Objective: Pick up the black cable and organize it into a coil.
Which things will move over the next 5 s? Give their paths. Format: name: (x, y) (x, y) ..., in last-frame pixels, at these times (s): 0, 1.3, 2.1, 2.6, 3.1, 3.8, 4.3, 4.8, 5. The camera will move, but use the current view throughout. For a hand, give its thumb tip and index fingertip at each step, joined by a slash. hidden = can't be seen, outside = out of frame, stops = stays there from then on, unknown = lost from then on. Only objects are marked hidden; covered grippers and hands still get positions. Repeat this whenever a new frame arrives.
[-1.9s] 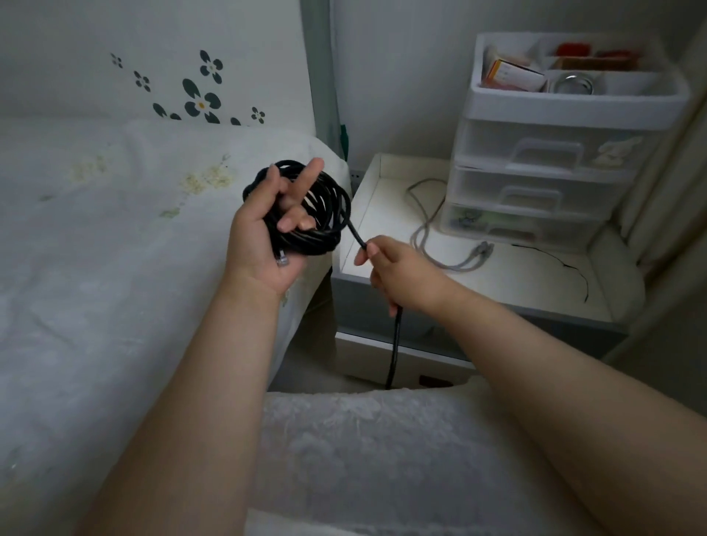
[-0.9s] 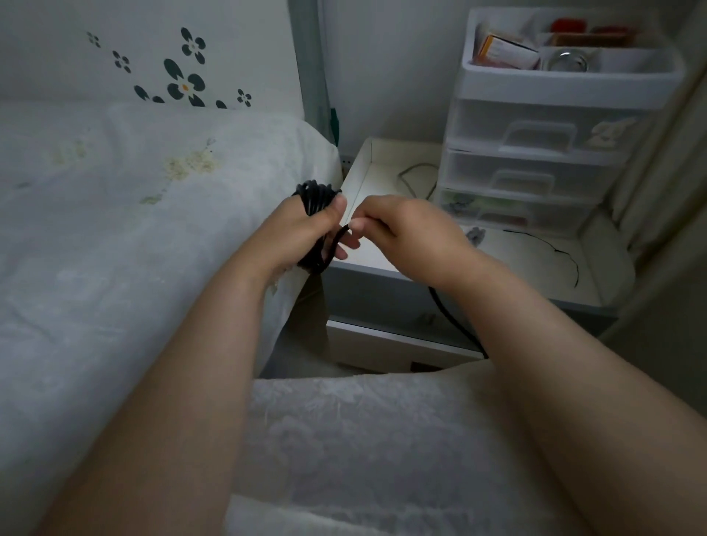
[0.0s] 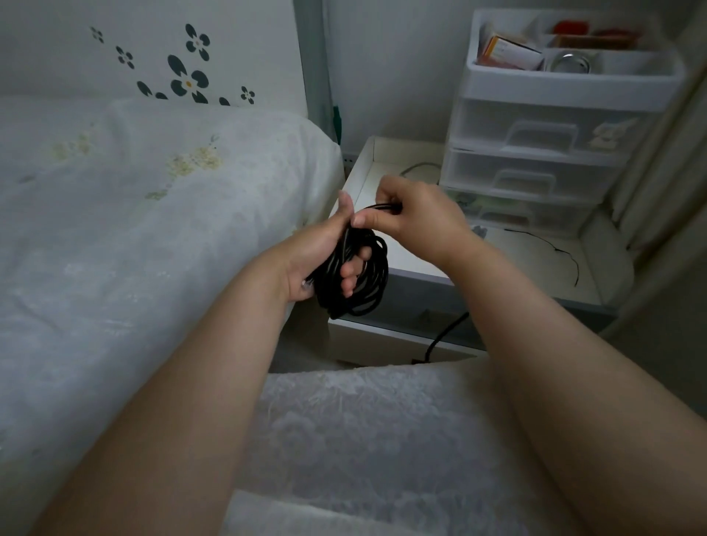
black cable: (351, 272) (358, 227) (288, 192) (288, 179) (331, 252) (305, 237) (303, 205) (304, 215) (306, 224)
left hand: (354, 189)/(367, 259) (333, 173)/(362, 203) (243, 158)/(277, 164) (303, 155)/(329, 200) (371, 207)/(353, 249) (334, 252)/(317, 263) (350, 213)/(318, 241) (272, 151)/(303, 197) (287, 166)/(305, 206)
right hand: (347, 216)/(386, 215) (384, 167)/(372, 203) (334, 262)/(321, 261) (338, 251)/(339, 262) (351, 207)/(366, 207) (342, 223)/(338, 213) (416, 166)/(408, 172) (356, 217)/(361, 240) (366, 212)/(372, 236)

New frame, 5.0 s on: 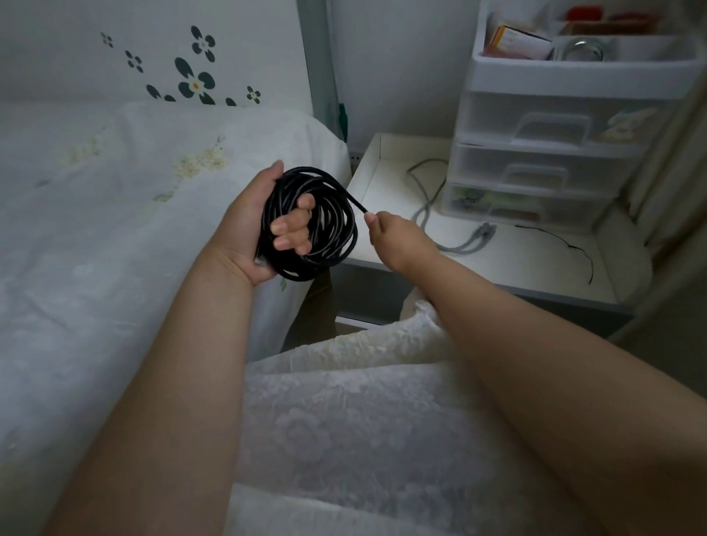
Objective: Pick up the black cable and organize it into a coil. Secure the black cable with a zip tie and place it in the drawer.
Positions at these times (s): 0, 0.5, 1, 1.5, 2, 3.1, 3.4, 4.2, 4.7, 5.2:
black cable: (308, 223) (290, 204) (220, 187) (306, 209) (353, 252) (463, 249) (490, 257) (456, 253) (449, 251) (411, 228)
thin black zip tie: (567, 243) (567, 243) (567, 243) (567, 243) (567, 243) (567, 243) (567, 243) (559, 232) (574, 168) (483, 184)
left hand: (287, 165)/(305, 206) (258, 170)/(273, 179) (207, 160)/(254, 185) (343, 196)/(337, 228) (391, 254)/(375, 253) (466, 246)/(465, 242) (491, 252)/(492, 252) (445, 240)/(445, 239) (430, 241)/(433, 241) (397, 216)/(403, 213)
right hand: (369, 210)/(376, 235) (361, 246)/(360, 246) (332, 277)/(327, 282) (335, 229)/(341, 244) (367, 189)/(378, 206) (486, 181)/(457, 205) (527, 186)/(506, 232) (581, 246)/(577, 242) (573, 186)/(572, 186) (469, 211)/(475, 211)

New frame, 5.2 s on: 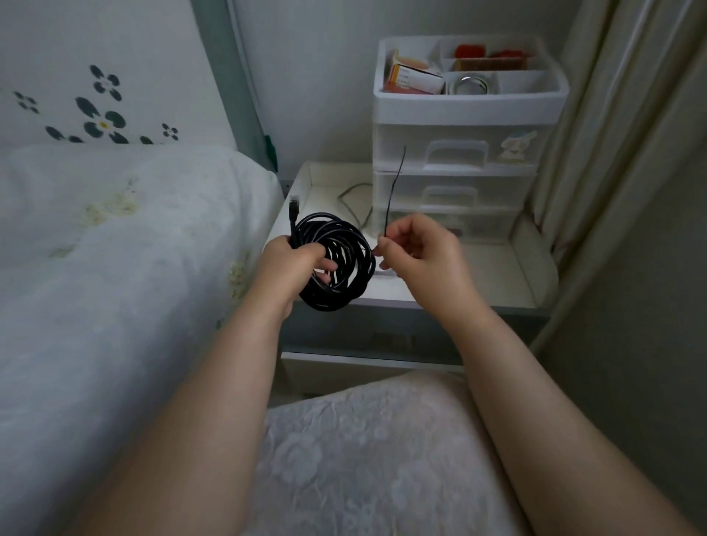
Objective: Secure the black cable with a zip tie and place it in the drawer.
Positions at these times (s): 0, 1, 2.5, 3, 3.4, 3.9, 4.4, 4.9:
black cable: (333, 261) (346, 268) (361, 300) (357, 302) (349, 332) (334, 333) (329, 340) (325, 332)
thin black zip tie: (388, 216) (370, 226) (361, 281) (358, 267) (332, 276) (329, 274) (320, 282) (325, 279)
left hand: (316, 250)/(324, 247) (352, 246)/(341, 241) (369, 267)/(359, 288) (361, 267)/(354, 287) (371, 303)/(347, 320) (367, 307)/(350, 300) (365, 315)/(343, 320) (356, 310)/(338, 306)
right hand: (379, 243)/(382, 243) (367, 255)/(369, 252) (368, 277)/(366, 273) (366, 270)/(361, 272) (337, 281)/(340, 277) (336, 278)/(337, 276) (329, 285)/(328, 274) (330, 276)/(328, 267)

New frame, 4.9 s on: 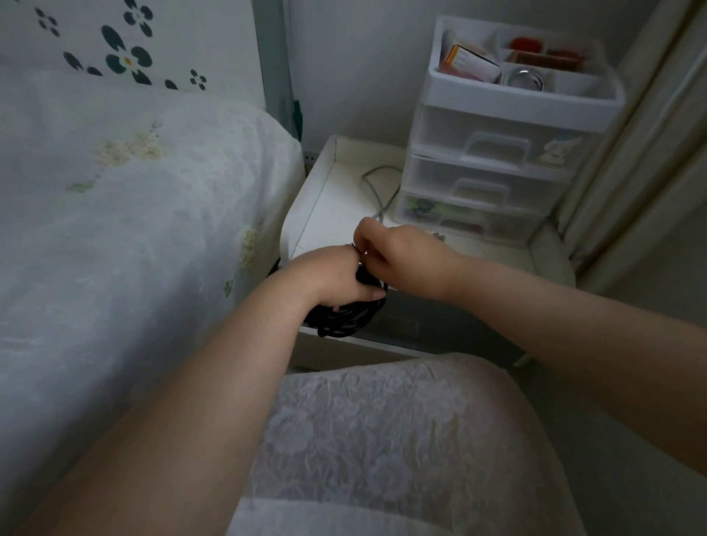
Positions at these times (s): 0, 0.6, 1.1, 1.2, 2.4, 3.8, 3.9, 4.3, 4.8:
black cable: (348, 307) (373, 264) (377, 290) (376, 291) (386, 273) (382, 305) (384, 302) (390, 296) (403, 261)
thin black zip tie: (360, 254) (389, 252) (389, 263) (390, 263) (398, 245) (397, 244) (393, 244) hidden hidden
left hand: (383, 290)/(363, 284) (382, 271)/(359, 241) (397, 287)/(378, 258) (394, 291)/(379, 260) (398, 273)/(376, 245) (410, 298)/(394, 292) (414, 299)/(399, 283) (424, 309)/(402, 199) (417, 249)/(399, 198)
right hand: (364, 252)/(363, 243) (381, 243)/(377, 223) (399, 259)/(384, 265) (396, 259)/(385, 267) (396, 239)/(395, 255) (393, 264)/(392, 245) (393, 269)/(388, 246) (396, 277)/(388, 249) (404, 209)/(404, 182)

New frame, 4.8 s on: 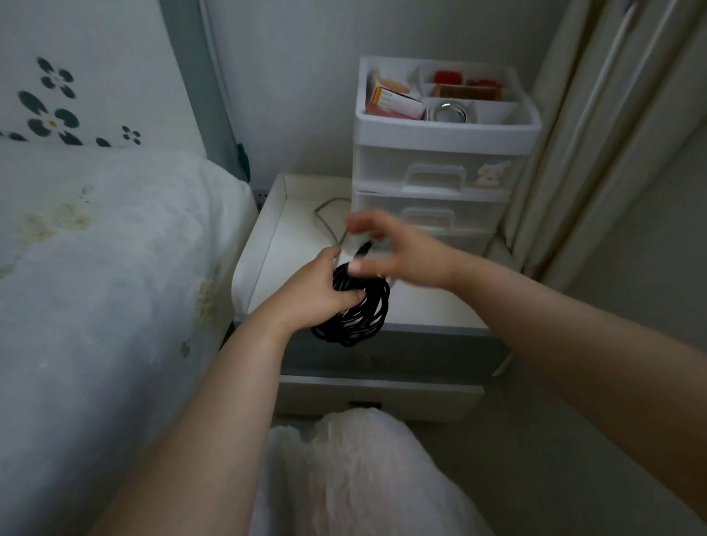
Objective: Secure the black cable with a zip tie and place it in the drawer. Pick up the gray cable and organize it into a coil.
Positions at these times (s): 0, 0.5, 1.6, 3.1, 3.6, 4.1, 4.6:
black cable: (356, 305) (351, 257) (373, 236) (413, 158) hidden hidden hidden
gray cable: (334, 232) (334, 232) (334, 232) (334, 232) (334, 232) (334, 232) (319, 258)
translucent plastic drawer with bunny sticker: (434, 172) (441, 180) (450, 185) (450, 185) (434, 167) (432, 174) (432, 174)
left hand: (366, 292)/(343, 241) (344, 242)/(340, 238) (339, 206)/(382, 216) (398, 255)/(373, 219) (378, 252)/(361, 231) (329, 250)/(321, 258) (299, 237)/(297, 265)
right hand: (344, 258)/(343, 228) (450, 158)/(436, 175) (402, 247)/(392, 196) (433, 169)/(436, 163) (439, 151)/(447, 123) (363, 277)/(371, 266) (327, 275)/(333, 276)

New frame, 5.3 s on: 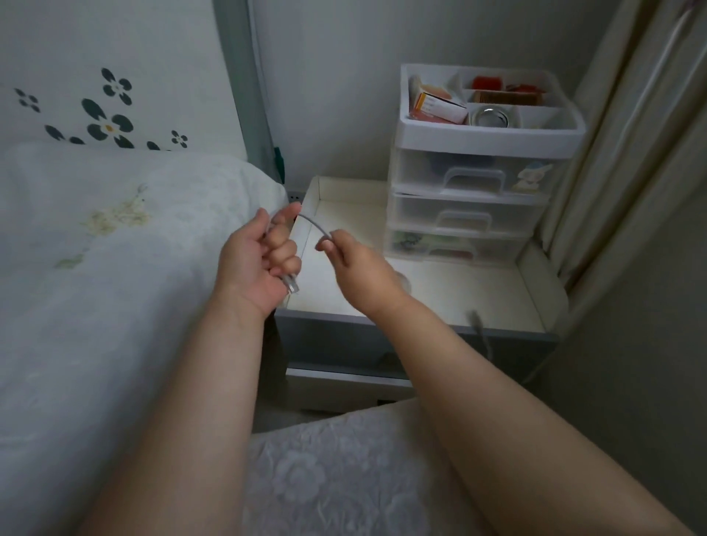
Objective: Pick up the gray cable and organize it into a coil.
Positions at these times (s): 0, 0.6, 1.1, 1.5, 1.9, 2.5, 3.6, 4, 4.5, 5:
gray cable: (309, 222) (324, 243) (360, 273) (352, 275) (331, 276) (341, 280) (336, 265) (320, 274) (331, 268) (373, 289)
left hand: (268, 209)/(301, 209) (315, 232)/(327, 224) (331, 230)/(351, 272) (313, 228)/(352, 239) (304, 219)/(326, 222) (305, 249)/(305, 243) (295, 218)/(342, 215) (274, 210)/(300, 207) (302, 238)/(307, 233) (332, 231)/(361, 282)
right hand: (324, 240)/(324, 249) (310, 288)/(309, 294) (335, 242)/(349, 248) (343, 229)/(333, 246) (314, 284)/(308, 285) (323, 267)/(330, 292) (335, 242)/(318, 253) (314, 290)/(297, 293) (325, 269)/(311, 255) (338, 239)/(363, 248)

